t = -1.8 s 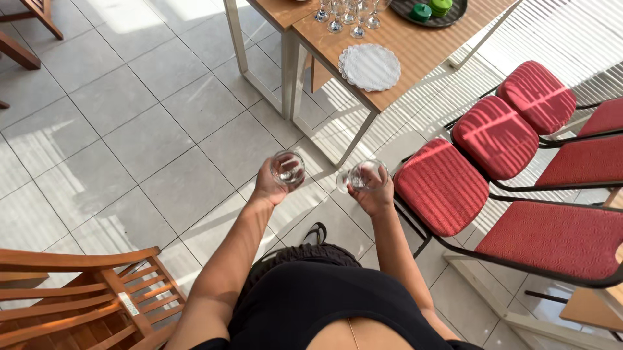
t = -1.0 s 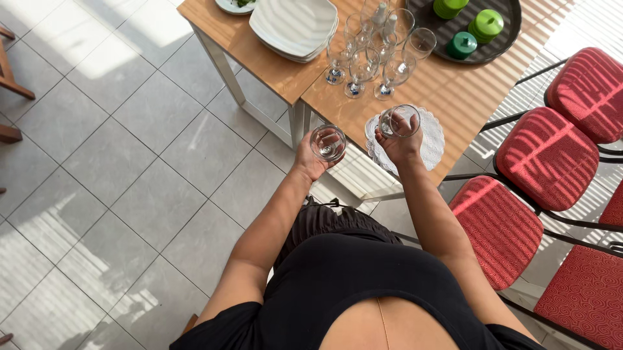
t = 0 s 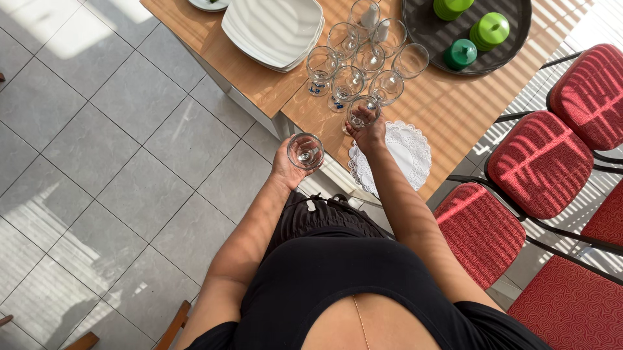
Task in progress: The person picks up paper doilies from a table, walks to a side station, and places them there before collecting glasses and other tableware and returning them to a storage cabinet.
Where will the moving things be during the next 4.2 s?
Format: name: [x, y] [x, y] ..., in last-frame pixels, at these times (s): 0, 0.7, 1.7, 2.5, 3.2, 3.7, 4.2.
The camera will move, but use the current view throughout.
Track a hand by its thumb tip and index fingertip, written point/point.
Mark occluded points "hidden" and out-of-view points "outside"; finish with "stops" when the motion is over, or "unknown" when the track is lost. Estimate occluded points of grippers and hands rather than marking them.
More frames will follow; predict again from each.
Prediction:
clear stemmed glass: [305, 152] [342, 162] [444, 122] [432, 83] stops
left hand: [291, 136]/[309, 139] [328, 142]/[341, 143] [378, 129]/[391, 133] [353, 131]/[374, 133] [376, 133]/[395, 147] [423, 181]/[433, 197] outside
right hand: [380, 105]/[359, 108] [365, 142]/[339, 148] [469, 113]/[435, 112] [453, 73]/[429, 75] [472, 151]/[449, 142] [480, 263]/[467, 245] outside

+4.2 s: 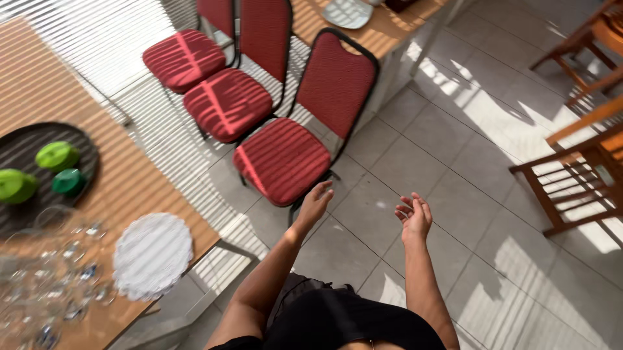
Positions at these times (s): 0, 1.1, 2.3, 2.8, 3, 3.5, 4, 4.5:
left hand: [330, 193]/[333, 186] outside outside outside outside outside outside outside
right hand: [418, 202]/[414, 197] outside outside outside outside outside outside outside

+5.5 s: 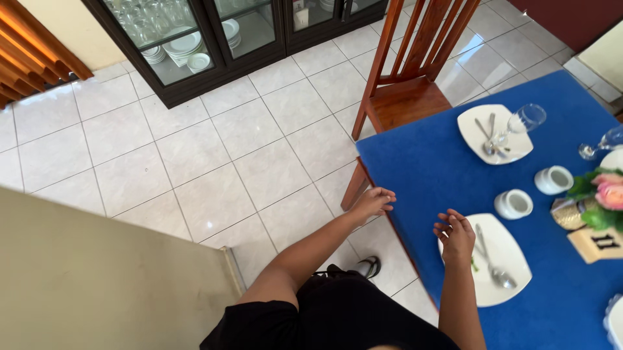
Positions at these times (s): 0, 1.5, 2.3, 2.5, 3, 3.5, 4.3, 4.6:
clear stemmed glass: [521, 122] [516, 139] [515, 140] [511, 141] [478, 138] [484, 203] outside outside
clear stemmed glass: [605, 142] [605, 142] [620, 143] outside [560, 153] [568, 278] outside outside
left hand: [388, 197]/[392, 196] [522, 108]/[523, 120] [525, 112]/[532, 128] [524, 113]/[530, 127] [495, 111]/[504, 127] [505, 177]/[514, 197] outside outside
right hand: [453, 219]/[449, 213] outside/[622, 153] outside outside [610, 157]/[581, 137] outside/[594, 266] outside outside

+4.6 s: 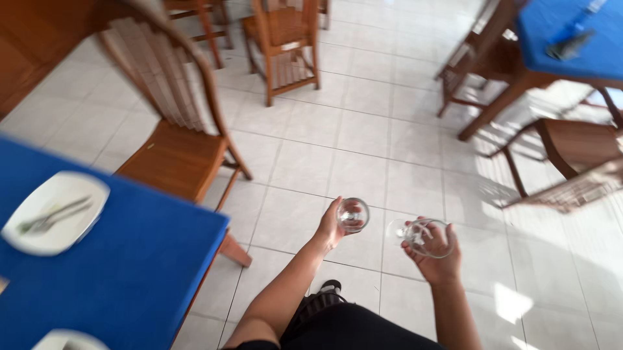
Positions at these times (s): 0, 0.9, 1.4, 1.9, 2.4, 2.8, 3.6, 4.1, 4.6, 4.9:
clear stemmed glass: [352, 215] outside outside outside outside outside outside outside outside outside
clear stemmed glass: [423, 237] outside outside outside outside outside outside outside outside outside
left hand: [338, 197]/[355, 203] [617, 220]/outside outside outside outside outside outside outside outside outside
right hand: [452, 222]/[421, 218] outside outside outside outside outside outside outside outside outside

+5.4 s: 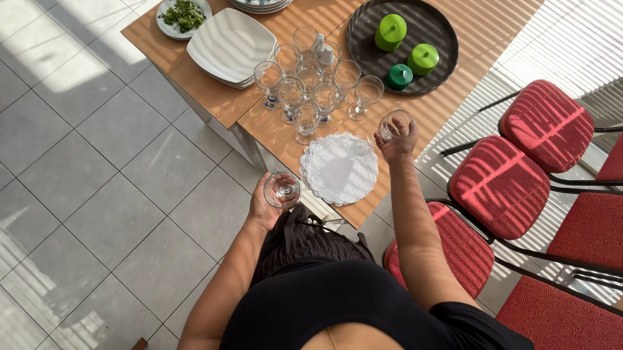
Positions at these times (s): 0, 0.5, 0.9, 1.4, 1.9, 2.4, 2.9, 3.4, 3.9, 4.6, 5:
clear stemmed glass: [282, 190] [305, 157] [318, 157] [326, 154] [360, 150] [412, 133] [410, 128] [408, 124] hidden hidden hidden
clear stemmed glass: [395, 127] [389, 108] [390, 107] [384, 102] [384, 102] [384, 102] [384, 102] [384, 102] [384, 102] hidden hidden
left hand: [266, 173]/[287, 177] [290, 142]/[310, 149] [303, 141]/[322, 151] [312, 139]/[329, 150] [348, 129]/[363, 140] [341, 136]/[358, 149] [330, 137]/[350, 150] [312, 149]/[333, 158] [195, 291]/[207, 271] outside outside
right hand: [416, 118]/[395, 116] [409, 100]/[390, 100] [411, 105]/[390, 105] [370, 143]/[377, 136] [349, 167]/[350, 152] [396, 138]/[402, 133] [393, 132]/[401, 128] [383, 154]/[387, 154] [235, 238]/[232, 233] outside outside

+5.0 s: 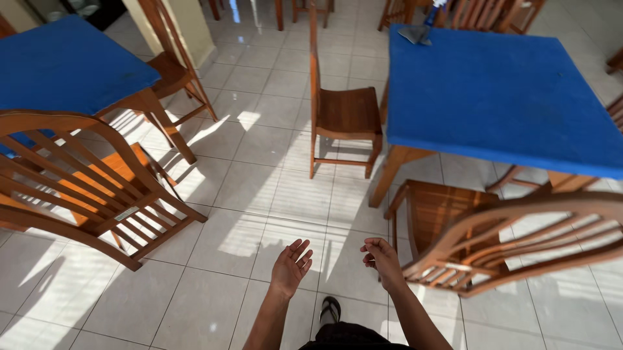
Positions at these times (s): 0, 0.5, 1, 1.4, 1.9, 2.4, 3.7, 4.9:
left hand: [287, 246]/[301, 241] [235, 201]/[245, 194] [211, 111]/[220, 108] [222, 74]/[230, 74] [208, 27]/[214, 27] outside outside outside
right hand: [369, 242]/[365, 242] [300, 170]/[297, 171] [278, 97]/[276, 99] [271, 73]/[269, 75] [249, 10]/[248, 12] outside outside outside

